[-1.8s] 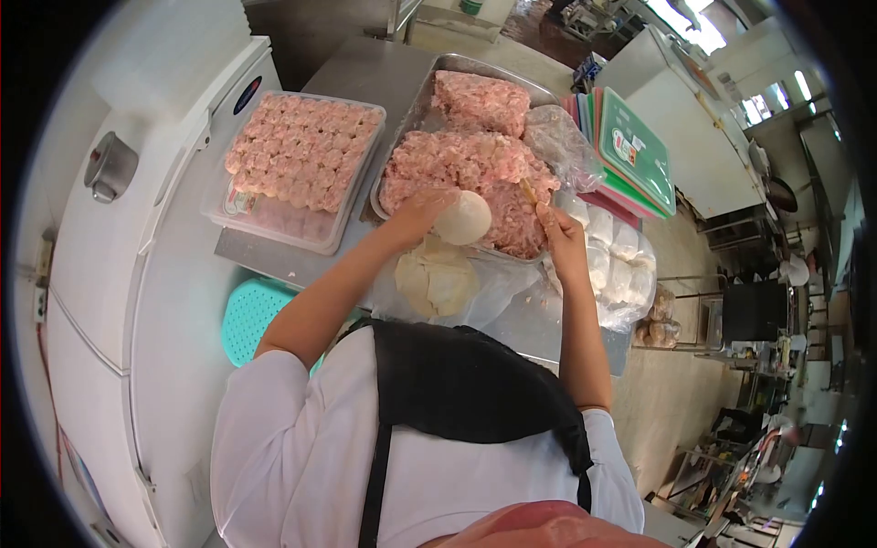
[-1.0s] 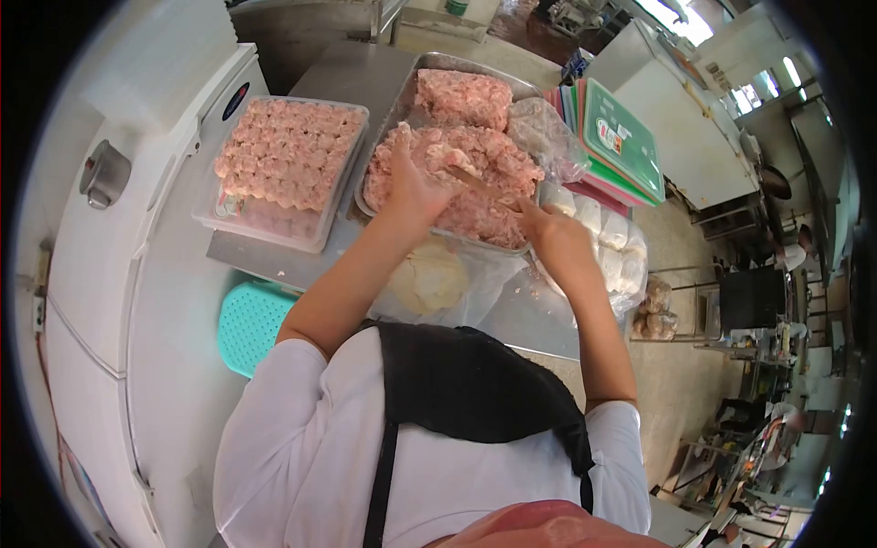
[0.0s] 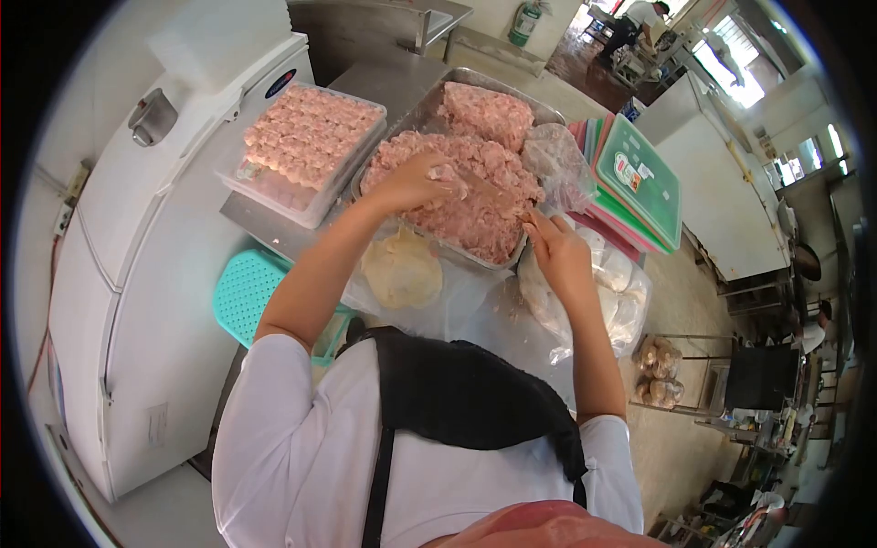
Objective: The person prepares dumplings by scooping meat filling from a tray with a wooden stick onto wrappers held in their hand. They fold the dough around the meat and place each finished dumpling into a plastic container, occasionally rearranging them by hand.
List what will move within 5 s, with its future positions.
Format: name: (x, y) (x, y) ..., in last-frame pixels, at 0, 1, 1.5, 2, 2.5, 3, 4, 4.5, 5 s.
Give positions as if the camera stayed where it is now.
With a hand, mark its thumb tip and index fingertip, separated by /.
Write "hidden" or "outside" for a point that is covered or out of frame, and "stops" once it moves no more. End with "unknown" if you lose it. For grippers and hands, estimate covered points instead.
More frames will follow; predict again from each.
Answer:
wooden stick: (491, 193) (468, 189) (337, 168) (392, 175) (386, 173) (389, 180) (486, 220) (523, 243) (518, 235)
round wrapper with meat filling: (447, 179) (418, 181) (320, 157) (236, 142) (241, 138) (242, 143) hidden hidden hidden
left hand: (454, 188)/(448, 162) (424, 205)/(426, 160) (322, 182)/(334, 144) (237, 154)/(231, 129) (238, 155)/(243, 135) (236, 151)/(240, 131) (219, 139)/(234, 143) (259, 145)/(280, 136) (287, 137)/(302, 132)
right hand: (529, 231)/(530, 213) (519, 227)/(516, 206) (387, 199)/(379, 177) (400, 205)/(405, 195) (390, 206)/(397, 197) (392, 210)/(401, 203) (501, 257)/(505, 252) (546, 283)/(545, 277) (544, 270)/(541, 262)

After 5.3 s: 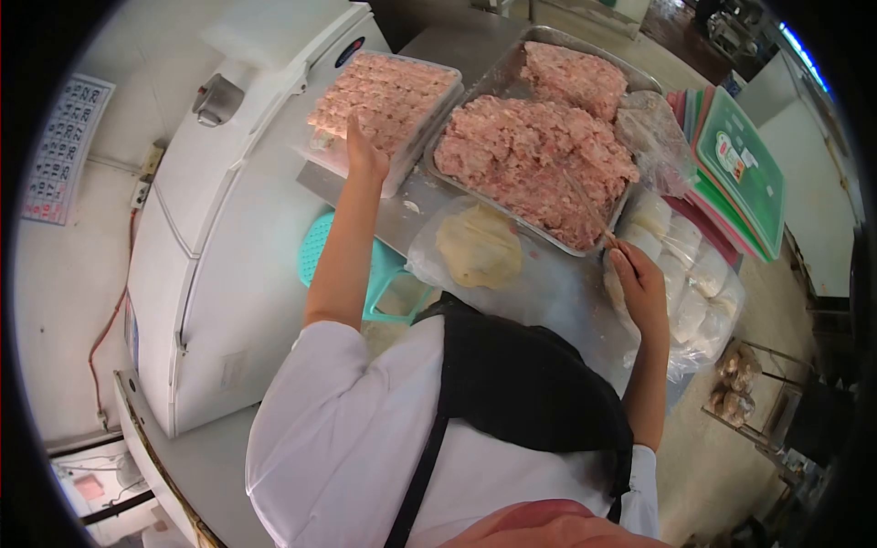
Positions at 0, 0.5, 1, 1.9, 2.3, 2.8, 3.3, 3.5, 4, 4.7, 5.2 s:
wooden stick: (591, 210) (627, 180) (583, 213) (577, 202) (558, 194) (545, 167) (578, 190) (571, 197) (583, 204) (505, 154) (474, 152)
round wrapper with meat filling: hidden hidden hidden (502, 166) (525, 149) (508, 142) (541, 161) (545, 182) (527, 155) (469, 141) (365, 129)
left hand: (351, 113)/(364, 111) (488, 259)/(497, 239) (481, 231)/(485, 232) (487, 143)/(503, 144) (483, 116)/(529, 126) (484, 107)/(526, 117) (549, 192)/(572, 146) (545, 200)/(562, 167) (531, 194)/(538, 141) (467, 171)/(483, 124) (362, 147)/(369, 117)
right hand: (617, 255)/(613, 245) (650, 197)/(661, 204) (579, 220)/(589, 235) (585, 217)/(588, 218) (575, 223)/(578, 202) (589, 235)/(591, 212) (615, 247)/(612, 232) (606, 244)/(605, 224) (617, 239)/(620, 227) (549, 216)/(553, 186) (487, 216)/(501, 201)

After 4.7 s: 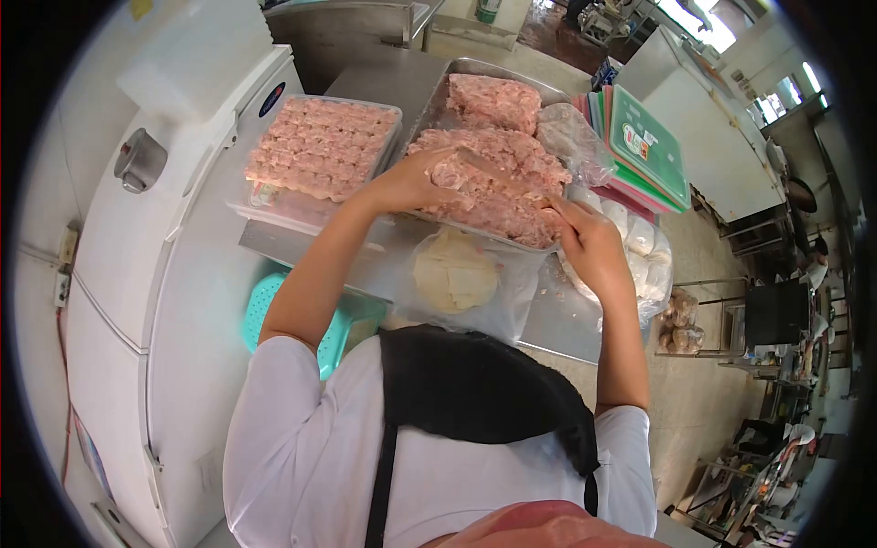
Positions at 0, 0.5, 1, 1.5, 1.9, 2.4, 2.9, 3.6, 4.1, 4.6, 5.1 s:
wooden stick: (504, 179) (464, 181) (469, 209) (478, 204) (533, 205) (549, 221) (558, 218) (542, 239) (538, 195) (524, 189) (542, 187)
round wrapper with meat filling: (448, 173) (327, 174) (347, 204) (347, 204) (346, 203) (344, 203) (344, 203) (344, 203) (344, 203) hidden hidden
round wrapper with meat filling: hidden hidden hidden hidden hidden hidden hidden (460, 241) (463, 222) (492, 156) (484, 147)
left hand: (456, 199)/(458, 156) (330, 192)/(329, 161) (346, 215)/(341, 179) (336, 211)/(338, 180) (357, 215)/(365, 192) (472, 259)/(485, 253) (494, 236)/(504, 223) (453, 233)/(458, 231) (460, 220)/(466, 207) (472, 137)/(478, 130) (459, 118)/(487, 128)
right hand: (552, 222)/(547, 199) (495, 234)/(497, 220) (487, 261)/(490, 251) (505, 248)/(507, 238) (557, 236)/(552, 245) (578, 247)/(571, 253) (577, 231)/(583, 238) (559, 244)/(557, 252) (547, 208)/(541, 222) (537, 209)/(537, 199) (555, 223)/(553, 207)

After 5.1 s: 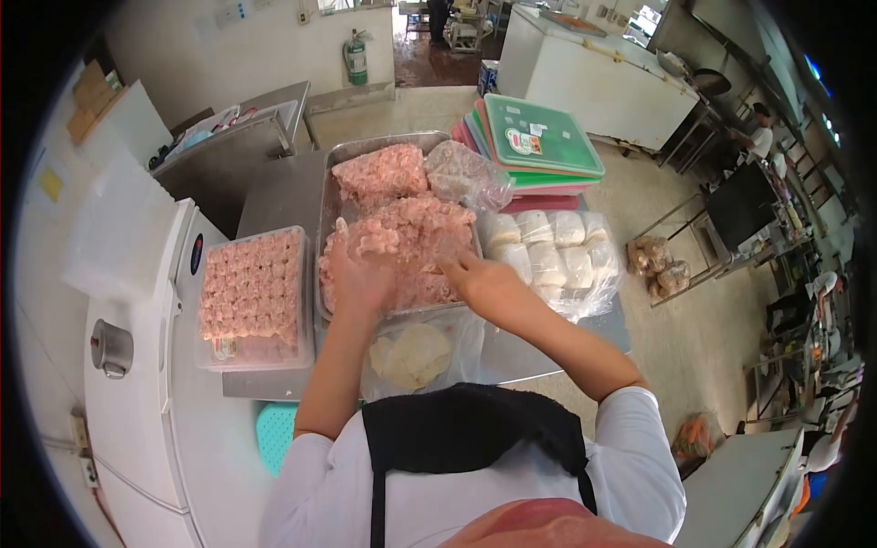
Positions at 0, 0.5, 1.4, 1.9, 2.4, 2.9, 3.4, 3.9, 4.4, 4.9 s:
wooden stick: (432, 255) (430, 271) (460, 273) (442, 271) (442, 289) (313, 315) (338, 294) (363, 289) (479, 258) (457, 259)
round wrapper with meat filling: (370, 241) (369, 264) (388, 266) (397, 279) (371, 287) (277, 305) (275, 344) (292, 348) stops
left hand: (337, 228)/(366, 222) (391, 283)/(381, 231) (413, 283)/(397, 237) (418, 289)/(404, 274) (400, 304)/(392, 286) (298, 320)/(290, 297) (276, 363)/(270, 324) (289, 357)/(278, 319) (293, 347)/(286, 327) (414, 343)/(405, 329)
right hand: (458, 281)/(450, 267) (467, 287)/(454, 273) (494, 281)/(482, 269) (479, 286)/(476, 277) (470, 302)/(460, 283) (351, 332)/(351, 313) (372, 331)/(377, 318) (398, 318)/(401, 304) (498, 259)/(508, 261) (475, 261)/(479, 262)

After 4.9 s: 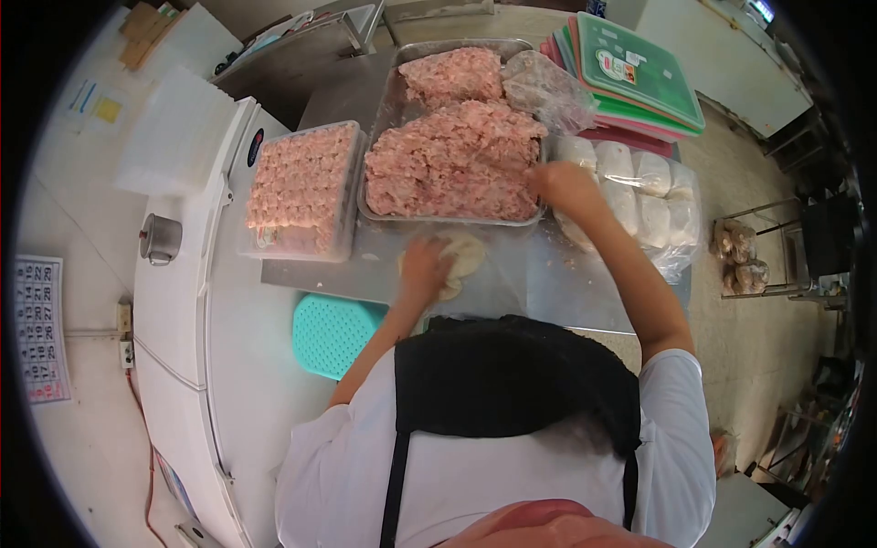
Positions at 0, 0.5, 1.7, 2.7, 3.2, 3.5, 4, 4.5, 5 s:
wooden stick: (515, 174) (487, 189) (484, 152) (498, 214) (473, 217) (483, 167) (478, 161) (516, 151) (499, 164)
round wrapper with meat filling: hidden hidden (399, 152) (386, 209) (409, 239) (412, 187) (423, 141) (446, 148) (437, 168)
left hand: (452, 256)/(446, 239) (452, 268)/(452, 249) (374, 140)/(394, 131) (358, 197)/(378, 185) (384, 219)/(405, 213) (382, 167)/(406, 160) (399, 132)/(411, 118) (453, 153)/(433, 108) (453, 184)/(442, 160)
right hand: (534, 180)/(541, 183) (519, 194)/(526, 195) (499, 163)/(493, 176) (522, 215)/(535, 222) (496, 210)/(510, 216) (502, 180)/(500, 177) (517, 193)/(506, 170) (555, 178)/(541, 166) (545, 189)/(533, 174)

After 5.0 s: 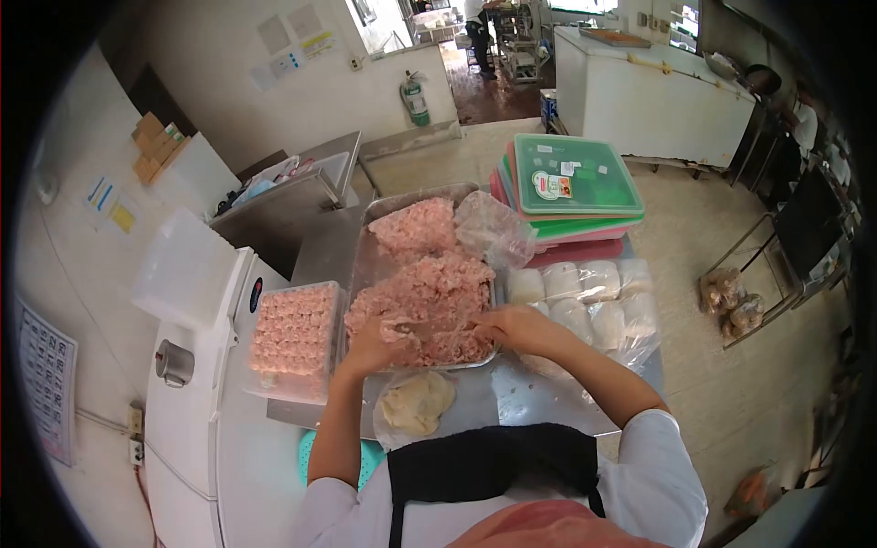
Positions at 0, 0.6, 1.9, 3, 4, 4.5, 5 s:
wooden stick: (441, 322) (445, 335) (355, 355) (456, 316) (489, 344) (469, 312) (424, 356)
round wrapper with meat filling: (396, 329) (392, 335) (295, 380) hidden hidden hidden hidden
left hand: (410, 341)/(401, 320) (408, 352)/(403, 315) (297, 390)/(284, 360) (312, 385)/(310, 365) (419, 396)/(417, 387) (406, 385)/(409, 381) (397, 377)/(404, 369)
right hand: (482, 336)/(472, 324) (480, 343)/(471, 330) (380, 385)/(385, 374) (490, 328)/(500, 319) (505, 331)/(519, 327) (475, 316)/(484, 314) (435, 354)/(451, 354)

